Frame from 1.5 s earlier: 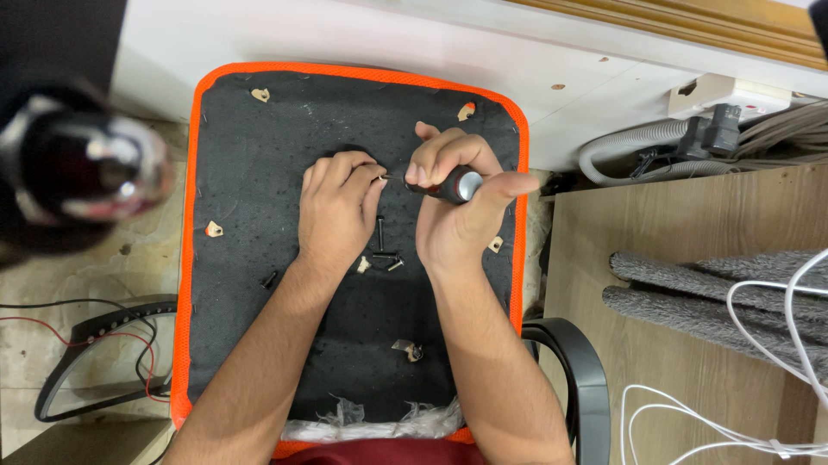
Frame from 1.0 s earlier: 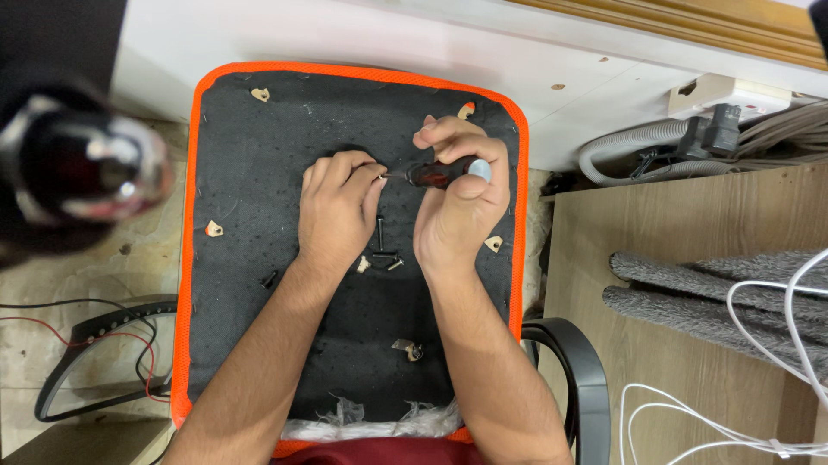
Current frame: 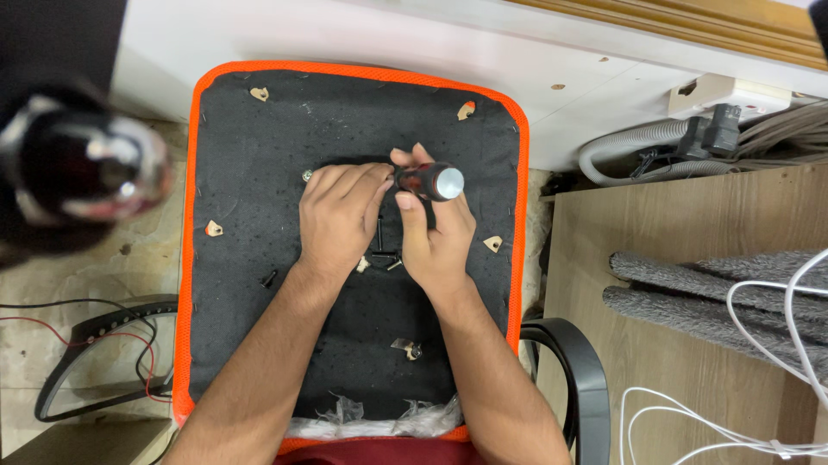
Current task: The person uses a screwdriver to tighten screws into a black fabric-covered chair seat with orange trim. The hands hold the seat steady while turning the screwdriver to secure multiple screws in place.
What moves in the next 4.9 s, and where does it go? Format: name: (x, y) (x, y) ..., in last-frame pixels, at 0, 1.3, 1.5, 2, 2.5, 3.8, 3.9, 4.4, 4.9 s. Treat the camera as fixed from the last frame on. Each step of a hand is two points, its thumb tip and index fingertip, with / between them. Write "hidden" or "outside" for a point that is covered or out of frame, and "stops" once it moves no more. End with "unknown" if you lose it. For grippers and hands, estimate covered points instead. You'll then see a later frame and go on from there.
red and black screwdriver: (417, 180) (430, 200) (456, 212) (502, 205) (502, 155) (389, 168) (377, 180) stops
small screw with a pale fragment attached: hidden (378, 179) (375, 177) (370, 179) (395, 198) (387, 198) hidden hidden hidden
left hand: (387, 179)/(385, 169) (382, 179)/(381, 172) (382, 177)/(377, 171) (380, 174)/(377, 170) (396, 200)/(391, 194) (387, 200)/(318, 143) (381, 201)/(315, 142) (381, 201)/(320, 143) (382, 202)/(331, 144)
right hand: (400, 190)/(411, 161) (391, 187)/(384, 165) (407, 188)/(398, 171) (436, 184)/(427, 175) (452, 191)/(433, 197) (402, 218)/(408, 225) (393, 224)/(403, 232) stops

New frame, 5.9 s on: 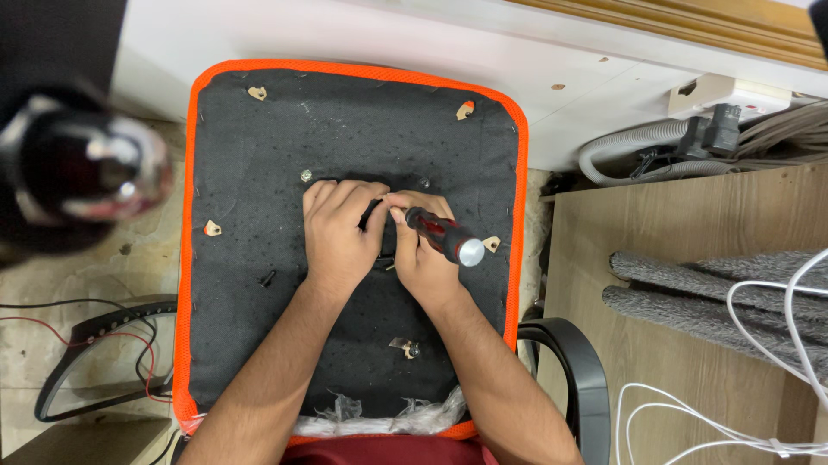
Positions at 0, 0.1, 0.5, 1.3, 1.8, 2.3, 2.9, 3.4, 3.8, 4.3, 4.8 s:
red and black screwdriver: (431, 227) (426, 214) (402, 209) (410, 206) (402, 201) (415, 208) (418, 195) (415, 190) (419, 187) (415, 203) (424, 191)
left hand: (387, 198)/(384, 193) (386, 198)/(383, 193) (381, 198)/(385, 195) (381, 201)/(375, 175) (380, 202)/(372, 172) (381, 199)/(376, 178) stops
right hand: (395, 210)/(391, 200) (393, 207)/(388, 195) (376, 201)/(387, 199) (380, 195)/(386, 194) (386, 197)/(388, 193) (382, 197)/(386, 192) (382, 193)/(382, 186) (383, 192)/(387, 186) (389, 194)/(394, 191) (381, 196)/(389, 190) (385, 189)/(394, 192)

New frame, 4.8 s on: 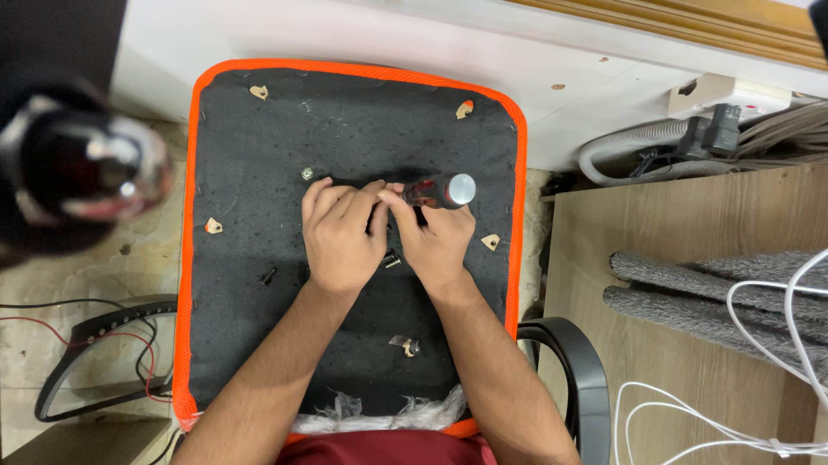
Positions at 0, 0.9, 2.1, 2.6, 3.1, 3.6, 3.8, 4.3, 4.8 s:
red and black screwdriver: (426, 192) (418, 201) (394, 178) (395, 178) (382, 182) (379, 183) (404, 170) (487, 164) (435, 186)
left hand: (384, 196)/(381, 183) (383, 200)/(380, 187) (385, 199)/(382, 199) (384, 201)/(381, 200) stops
right hand: (386, 191)/(395, 193) (382, 197)/(391, 195) (407, 222)/(410, 219) (408, 224)/(411, 222) (403, 223)/(409, 227) (398, 225)/(409, 234) (417, 219)/(409, 221) (420, 189)/(409, 178) (396, 192)/(379, 187)

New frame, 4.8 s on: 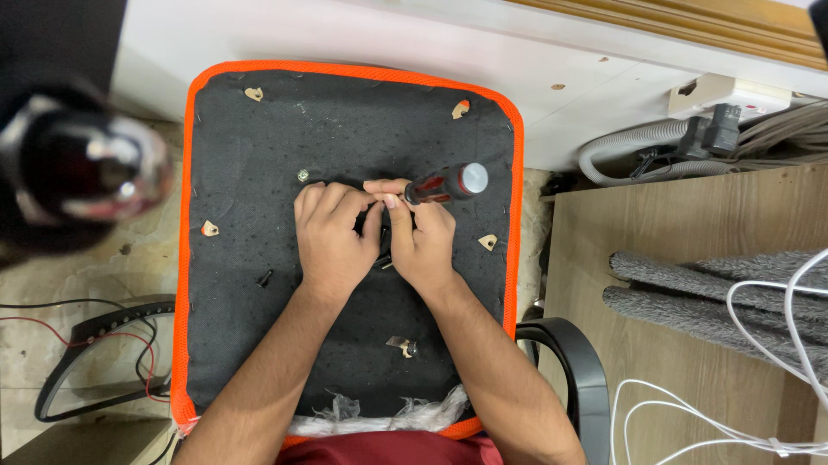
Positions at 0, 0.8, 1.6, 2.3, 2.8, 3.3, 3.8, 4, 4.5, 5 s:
red and black screwdriver: (432, 187) (413, 190) (404, 195) (390, 195) (404, 188) (403, 194) (401, 204) (404, 208) (412, 204) (410, 198)
right hand: (394, 194)/(376, 188) (382, 193)/(372, 186) (369, 195)/(380, 189) (385, 194)/(379, 189) (385, 194)/(378, 184) (375, 196)/(383, 196) (378, 197)/(376, 193) (372, 198)/(381, 190) (376, 198)/(384, 190) (379, 196)/(385, 192)

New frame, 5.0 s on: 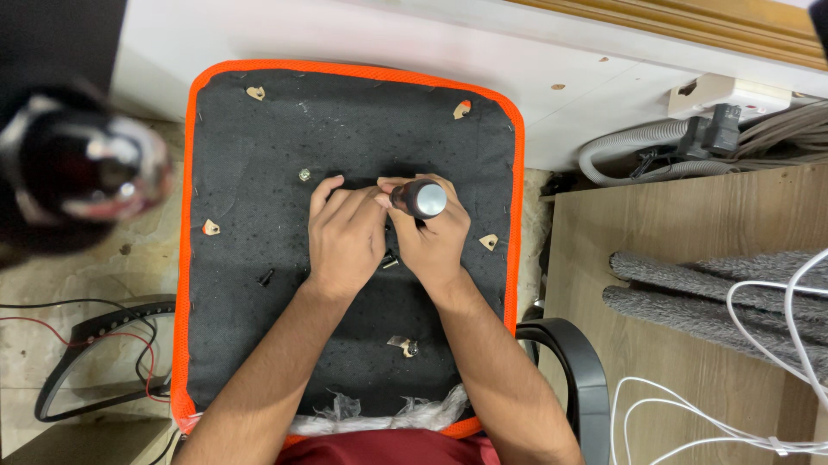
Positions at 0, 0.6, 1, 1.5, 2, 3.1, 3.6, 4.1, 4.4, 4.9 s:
red and black screwdriver: (411, 198) (419, 195) (424, 195) (415, 204) (419, 199) (405, 203) (413, 196) (408, 196) (408, 198) (411, 170)

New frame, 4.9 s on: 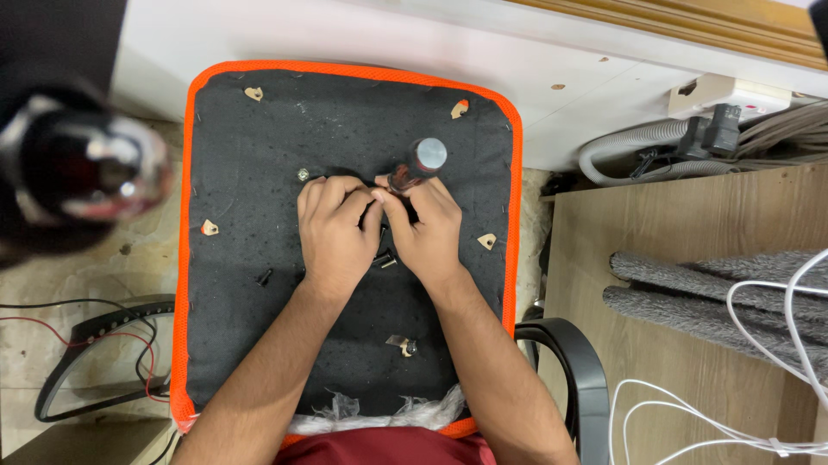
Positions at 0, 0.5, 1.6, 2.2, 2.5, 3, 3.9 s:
red and black screwdriver: (410, 171) (418, 187) (418, 191) (412, 182) stops

